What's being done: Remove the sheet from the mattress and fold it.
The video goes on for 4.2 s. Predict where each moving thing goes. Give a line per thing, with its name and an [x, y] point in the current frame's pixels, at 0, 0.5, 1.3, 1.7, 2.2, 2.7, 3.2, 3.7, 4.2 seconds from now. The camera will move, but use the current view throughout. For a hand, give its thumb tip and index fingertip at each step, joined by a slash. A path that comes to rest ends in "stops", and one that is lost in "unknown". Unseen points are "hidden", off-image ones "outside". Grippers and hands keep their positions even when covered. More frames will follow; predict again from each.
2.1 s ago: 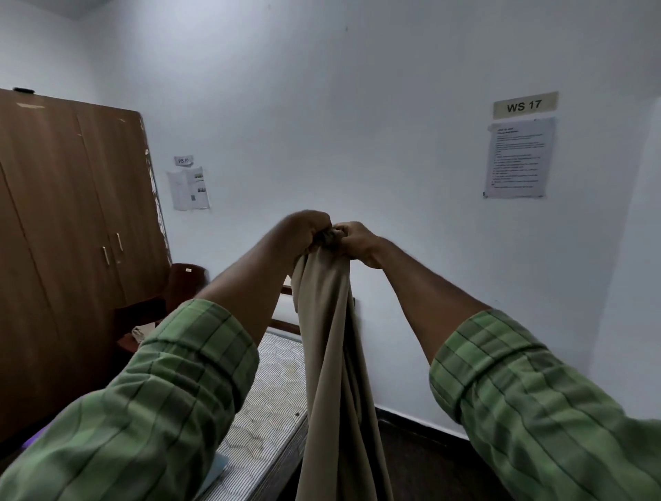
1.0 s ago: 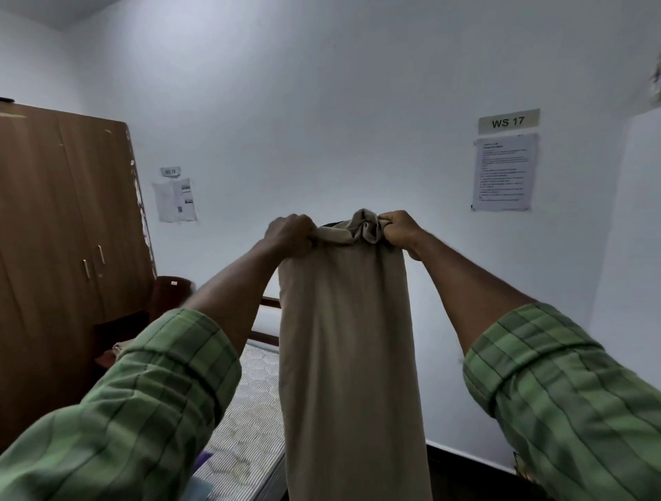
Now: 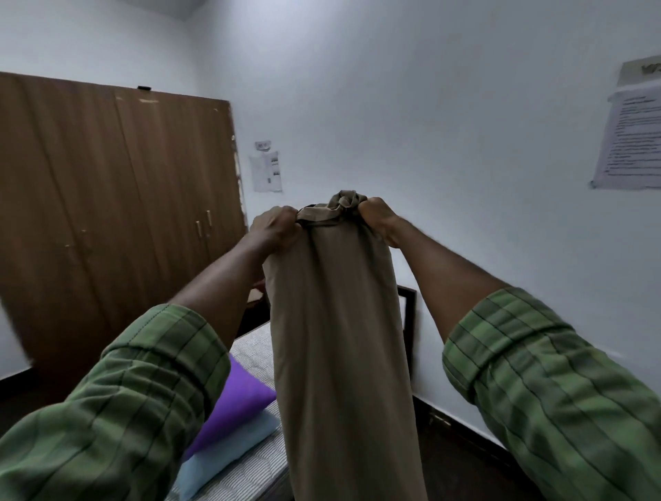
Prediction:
beige striped sheet: [343, 351] [230, 388] [43, 415] [50, 394] [53, 364] [57, 435] outside outside outside
left hand: [290, 228]/[293, 230] [143, 247]/[144, 252] outside outside/[1, 290] outside outside outside outside outside
right hand: [362, 215]/[351, 219] [218, 231]/[213, 231] [81, 251]/[72, 258] [74, 275]/[69, 278] [68, 257]/[58, 256] [63, 311]/[61, 312] [78, 461]/[89, 460] outside outside

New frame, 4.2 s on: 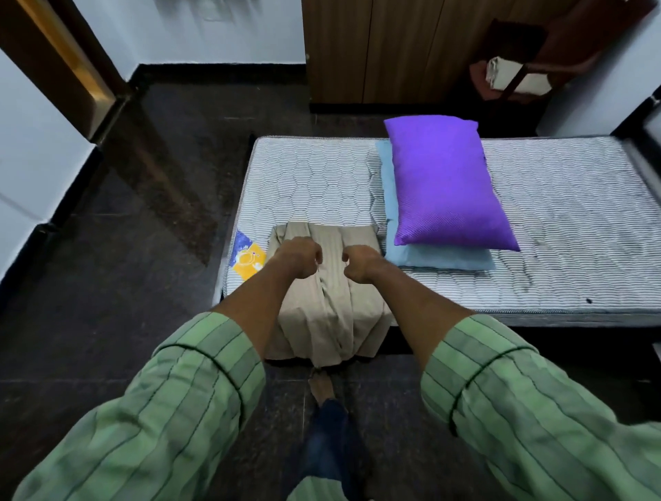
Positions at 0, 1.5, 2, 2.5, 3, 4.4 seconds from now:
beige striped sheet: [328, 292] [333, 214] [337, 229] [317, 251] [328, 265] [310, 243]
left hand: [314, 263]/[319, 262] [305, 137]/[308, 131] [299, 189]/[301, 176] [295, 257]/[305, 249] [313, 235]/[321, 224] [283, 250]/[277, 244]
right hand: [349, 269]/[347, 259] [350, 148]/[347, 144] [350, 190]/[346, 176] [332, 263]/[330, 251] [334, 241]/[336, 225] [309, 258]/[318, 249]

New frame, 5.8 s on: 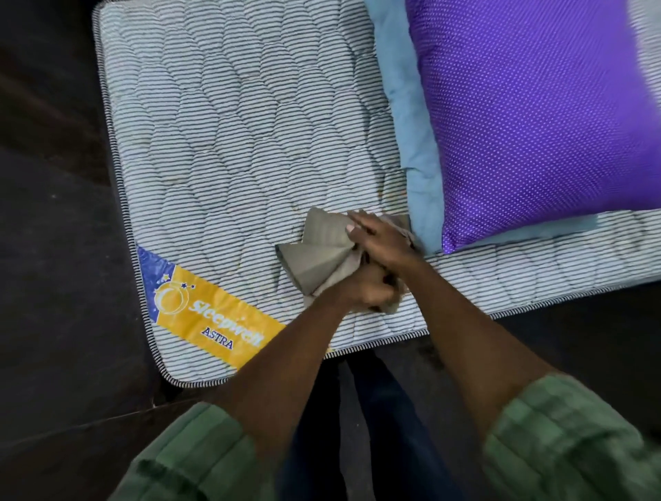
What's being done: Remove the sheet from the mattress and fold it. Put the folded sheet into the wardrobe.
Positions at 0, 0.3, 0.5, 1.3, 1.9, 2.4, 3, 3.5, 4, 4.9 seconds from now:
beige striped sheet: [341, 258] [353, 262] [356, 257] [360, 258] [318, 241] outside outside outside outside outside
left hand: [393, 290]/[397, 276] [340, 244]/[317, 228] [368, 261]/[358, 269] [362, 268]/[332, 259] [298, 241]/[279, 235] outside unknown
right hand: [345, 230]/[344, 216] [348, 246]/[355, 216] [362, 248]/[358, 217] [382, 241]/[377, 206] [345, 243]/[345, 221] outside unknown

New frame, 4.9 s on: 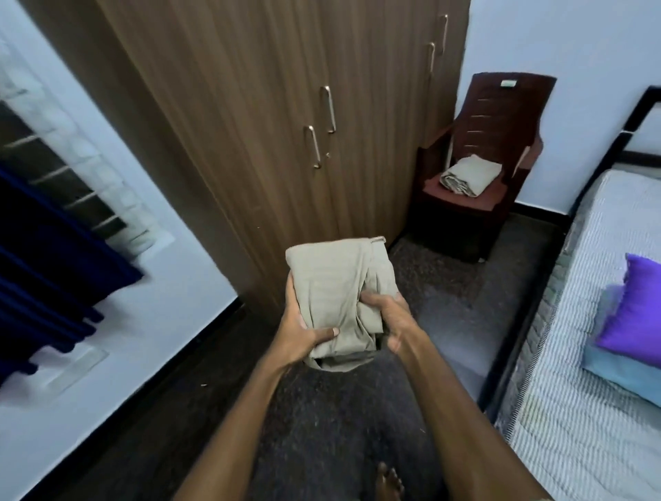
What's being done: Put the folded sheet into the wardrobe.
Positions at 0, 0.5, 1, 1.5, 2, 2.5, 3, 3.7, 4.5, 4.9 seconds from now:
beige striped sheet: [341, 300] [349, 177] [361, 151] [396, 141] [417, 166] [407, 183] [361, 161] [251, 131] [198, 133] [201, 131]
wooden wardrobe door: [253, 145] [253, 145] [229, 136] [220, 161] [206, 208] [113, 314] stops
left hand: [344, 332]/[299, 269] [348, 191]/[328, 171] [336, 140]/[322, 143] [359, 152]/[350, 164] [372, 178]/[362, 200] [353, 217]/[362, 233] [336, 190]/[332, 202] [226, 143]/[219, 159] [195, 153]/[186, 148] [207, 157]/[187, 148]
right hand: [356, 299]/[363, 285] [360, 187]/[365, 186] [366, 157]/[365, 169] [391, 150]/[384, 153] [395, 183]/[387, 190] [382, 199]/[366, 200] [341, 183]/[332, 180] [246, 141]/[240, 152] [194, 138]/[189, 134] [202, 153]/[193, 144]

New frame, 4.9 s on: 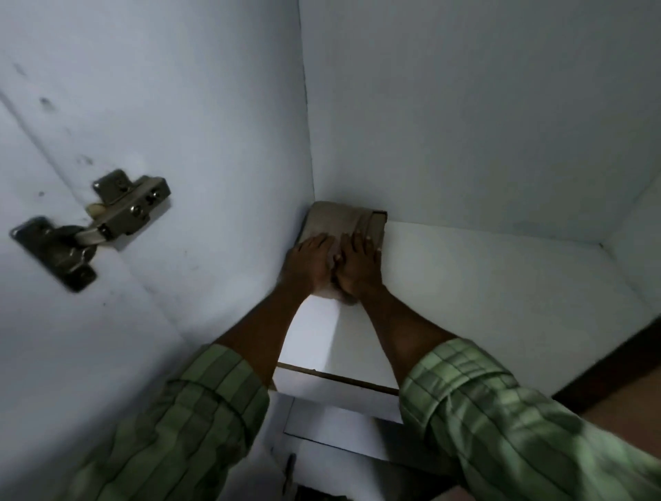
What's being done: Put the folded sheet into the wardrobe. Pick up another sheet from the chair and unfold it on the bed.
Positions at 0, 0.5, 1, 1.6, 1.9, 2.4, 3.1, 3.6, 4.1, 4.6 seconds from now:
beige striped sheet: [341, 243] [360, 299] [360, 299] [360, 299] [360, 299] [360, 299] hidden hidden hidden hidden
wooden wardrobe door: [67, 351] [67, 351] [67, 351] [61, 396] [106, 408] [281, 401] [316, 337] [313, 340] [300, 366] [300, 366]
left hand: [335, 267]/[329, 237] [326, 368]/[321, 329] outside outside outside outside [451, 488]/outside [457, 496]/[425, 496] [463, 485]/[433, 465] outside
right hand: [338, 256]/[347, 234] [339, 356]/[352, 321] outside outside outside outside [480, 489]/outside outside [480, 492]/outside outside

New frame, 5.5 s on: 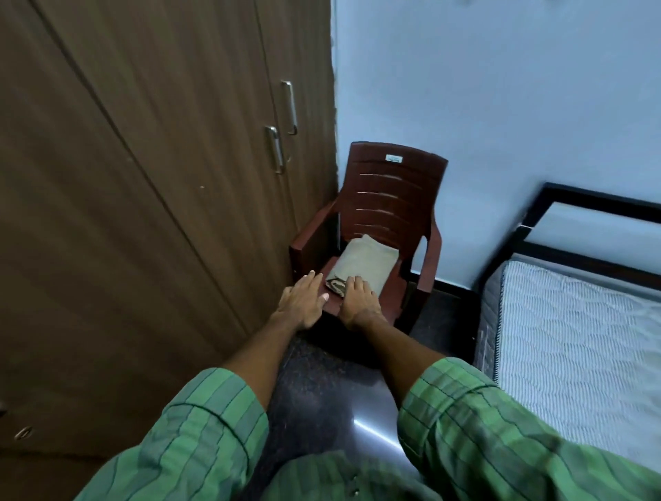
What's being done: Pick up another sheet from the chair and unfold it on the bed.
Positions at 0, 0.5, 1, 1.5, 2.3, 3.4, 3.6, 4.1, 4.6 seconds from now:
beige striped sheet: [362, 265] [362, 265] [362, 265] [361, 261] [439, 277] [637, 348] [646, 361] outside outside
left hand: [325, 292]/[318, 272] [349, 259]/[346, 249] [343, 269]/[333, 269] [358, 265]/[350, 273] [420, 270]/[419, 281] [595, 328]/[599, 318] [609, 334]/[601, 325] [624, 315]/[626, 305] outside
right hand: [340, 302]/[353, 276] [358, 269]/[368, 254] [354, 286]/[363, 280] [369, 269]/[365, 283] [449, 279]/[440, 287] [628, 350]/[633, 359] [638, 363]/[647, 371] outside outside

